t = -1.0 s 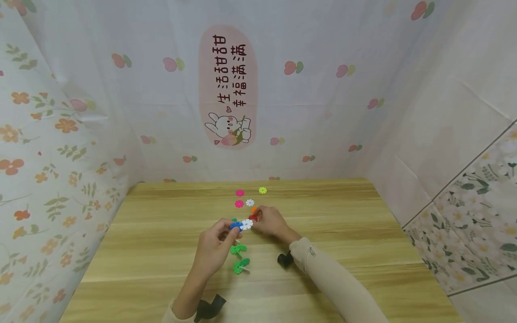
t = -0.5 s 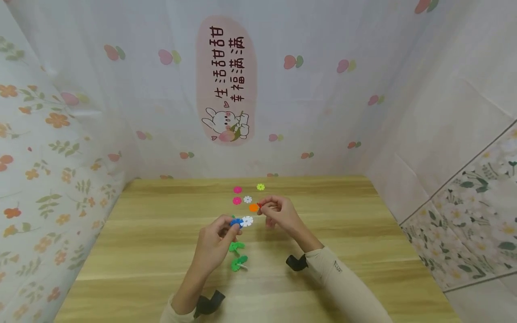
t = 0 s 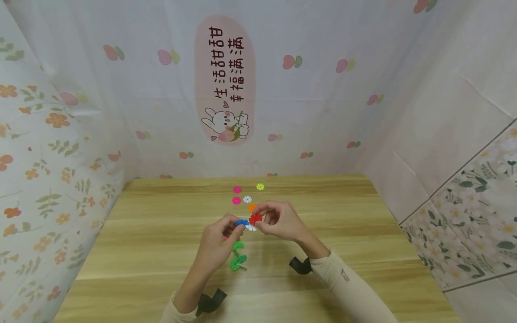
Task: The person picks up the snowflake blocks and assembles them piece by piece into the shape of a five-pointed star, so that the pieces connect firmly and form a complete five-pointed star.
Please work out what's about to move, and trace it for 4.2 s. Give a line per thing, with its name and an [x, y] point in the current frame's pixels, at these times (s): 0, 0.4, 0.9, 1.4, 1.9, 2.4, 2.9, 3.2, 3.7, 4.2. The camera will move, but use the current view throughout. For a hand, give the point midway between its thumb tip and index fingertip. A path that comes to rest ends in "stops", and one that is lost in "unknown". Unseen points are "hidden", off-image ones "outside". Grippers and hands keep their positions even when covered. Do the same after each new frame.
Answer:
blue and white snowflake block pair: [245, 224] [245, 224] [242, 225] [243, 229] [237, 228] [231, 228] [234, 226] [234, 225] [236, 224] [238, 222]
red snowflake block: [255, 219] [255, 220] [252, 222] [252, 226] [243, 223] [237, 222] [240, 221] [239, 220] [241, 219] [246, 217]
left hand: [247, 228] [248, 228] [245, 231] [248, 235] [240, 233] [233, 231] [237, 230] [236, 229] [238, 226] [240, 224]
right hand: [258, 221] [258, 222] [255, 224] [255, 227] [256, 200] [254, 208] [255, 209] [256, 212] [257, 204] [262, 211]

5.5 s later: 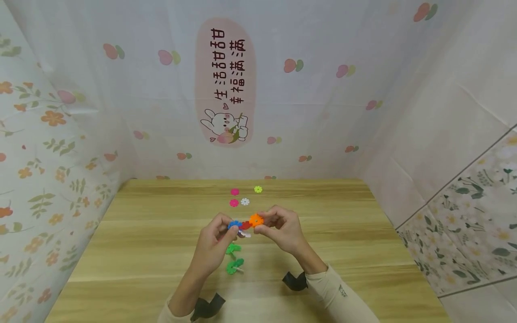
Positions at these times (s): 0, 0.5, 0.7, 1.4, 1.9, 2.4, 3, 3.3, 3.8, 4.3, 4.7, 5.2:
blue and white snowflake block pair: [237, 227] [237, 228] [226, 236] [203, 245] [207, 246] [209, 243] [212, 239] [214, 240] [217, 240] [224, 240] [228, 243] [228, 243]
red snowflake block: [246, 225] [245, 226] hidden hidden hidden hidden [218, 237] [221, 237] [225, 238] [231, 238] stops
orange snowflake block: [256, 221] [253, 219] [244, 224] [214, 233] [217, 235] [223, 232] [227, 232] [230, 233] [234, 233] [241, 233] [244, 237] [244, 238]
blue and green snowflake block cluster: [227, 223] [227, 223] [227, 223] [227, 223] [227, 223] [228, 221] [239, 221] [246, 216] [257, 220] [259, 222] stops
left hand: [239, 229] [239, 227] [242, 225] [219, 232] [221, 236] [228, 235] [229, 235] [232, 236] [237, 237] [243, 238] [247, 241] [247, 242]
right hand: [260, 224] [256, 224] [247, 226] [242, 208] [230, 216] [225, 222] [238, 227] [245, 222] [252, 224] [256, 223] [256, 226] [256, 230]

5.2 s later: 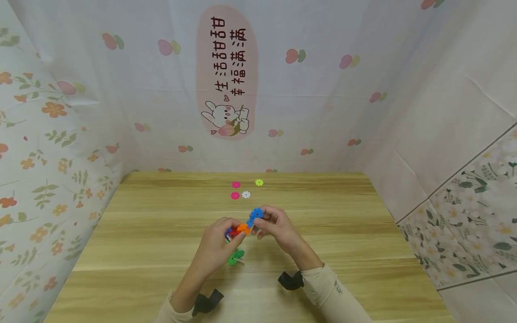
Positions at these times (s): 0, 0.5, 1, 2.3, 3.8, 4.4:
blue and white snowflake block pair: [229, 234] [228, 235] [228, 234] [231, 269] [215, 270] [218, 266]
red snowflake block: [234, 232] [234, 234] [234, 234] [234, 262] [220, 262] [222, 258]
orange snowflake block: [244, 230] [243, 230] [242, 230] [241, 255] [226, 252] [228, 249]
blue and green snowflake block cluster: [255, 216] [254, 217] [254, 217] [240, 236] [228, 233] [227, 229]
left hand: [247, 234] [247, 235] [247, 235] [241, 236] [229, 230] [233, 228]
right hand: [256, 222] [255, 224] [254, 225] [244, 232] [248, 195] [247, 197]

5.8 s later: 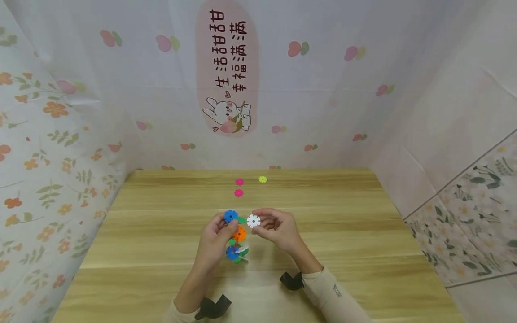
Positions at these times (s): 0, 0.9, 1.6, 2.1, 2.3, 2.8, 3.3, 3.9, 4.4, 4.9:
blue and white snowflake block pair: [234, 253] [242, 256] [243, 251] [241, 255] [243, 255] [228, 253] [220, 254] stops
red snowflake block: [236, 245] [242, 247] [242, 243] [241, 247] [242, 248] [227, 244] [218, 246] [220, 246] stops
orange snowflake block: [240, 235] [243, 236] [245, 234] [244, 238] [244, 239] [228, 235] [219, 236] [221, 236] stops
blue and green snowflake block cluster: [233, 217] [234, 221] [233, 221] [232, 224] [232, 225] [212, 222] [205, 224] [205, 225] [207, 224] [209, 225]
white snowflake block: [254, 221] [253, 223] [253, 223] [251, 224] [249, 225] [229, 219] stops
pink, white and orange snowflake block cluster: [237, 230] [237, 230] [237, 230] [237, 230] [237, 230] [237, 230] [237, 230] [231, 230] [232, 230] [241, 219]
left hand: [240, 219] [241, 224] [241, 226] [241, 228] [240, 227] [224, 221] [216, 223] [217, 222] [219, 222] [221, 224]
right hand: [256, 223] [256, 226] [256, 226] [254, 228] [253, 228] [255, 205] [248, 207] [235, 229] [233, 235] [244, 225]

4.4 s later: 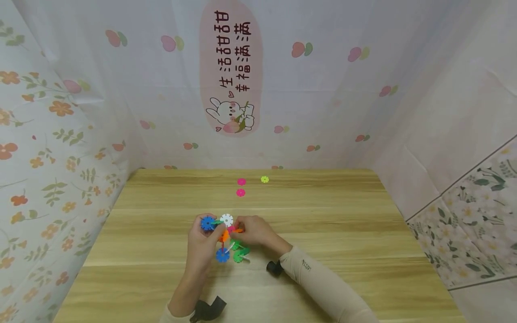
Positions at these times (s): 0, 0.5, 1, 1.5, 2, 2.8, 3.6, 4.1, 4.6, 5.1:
blue and white snowflake block pair: [225, 254] [226, 254] [231, 254] [236, 256] [239, 256] [241, 256] [241, 256] [266, 253] [268, 260] [263, 265]
red snowflake block: [224, 246] [225, 246] [230, 246] [235, 247] [237, 249] hidden hidden [260, 250] [260, 258] [255, 263]
orange snowflake block: [225, 236] [226, 237] [232, 237] [238, 238] [241, 239] [242, 240] [241, 239] [253, 245] [251, 254] [246, 258]
blue and green snowflake block cluster: [210, 223] [212, 224] [218, 223] [224, 224] [227, 225] [228, 227] [225, 228] [238, 248] [236, 260] [231, 264]
white snowflake block: [227, 220] [228, 221] [235, 221] [241, 222] [244, 222] [244, 223] [241, 223] [246, 233] [241, 243] [235, 247]
pink, white and orange snowflake block cluster: [234, 230] [244, 219] [257, 206] [254, 207] [255, 210] [256, 212] [251, 211] [244, 216] [234, 227] [228, 230]
left hand: [222, 222] [224, 223] [231, 223] [237, 224] [240, 226] [242, 228] [239, 227] [238, 222] [238, 225] [231, 227]
right hand: [235, 235] [246, 225] [254, 211] [252, 211] [252, 214] [253, 215] [256, 215] [251, 218] [244, 219] [270, 175]

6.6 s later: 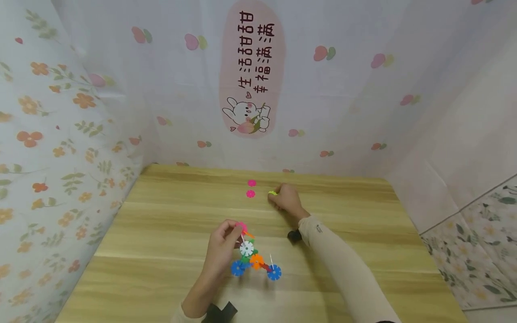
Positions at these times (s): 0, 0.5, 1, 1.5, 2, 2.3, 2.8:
blue and white snowflake block pair: [274, 270] [278, 264] [286, 270] stops
red snowflake block: [266, 267] [270, 262] [278, 266] [278, 266] [282, 262] stops
orange snowflake block: [257, 262] [261, 257] [268, 260] [270, 259] [273, 255] stops
blue and green snowflake block cluster: [241, 266] [244, 262] [252, 263] [253, 262] [258, 257] stops
white snowflake block: [246, 249] [250, 243] [259, 245] stops
pink, white and orange snowflake block cluster: [243, 231] [246, 226] [255, 227] stops
yellow snowflake block: [272, 193] [268, 208] [275, 239] [276, 241] [277, 239] [276, 238] [274, 236]
left hand: [245, 228] [248, 223] [257, 226] stops
right hand: [275, 195] [269, 212] [276, 242] [275, 243] [277, 240] stops

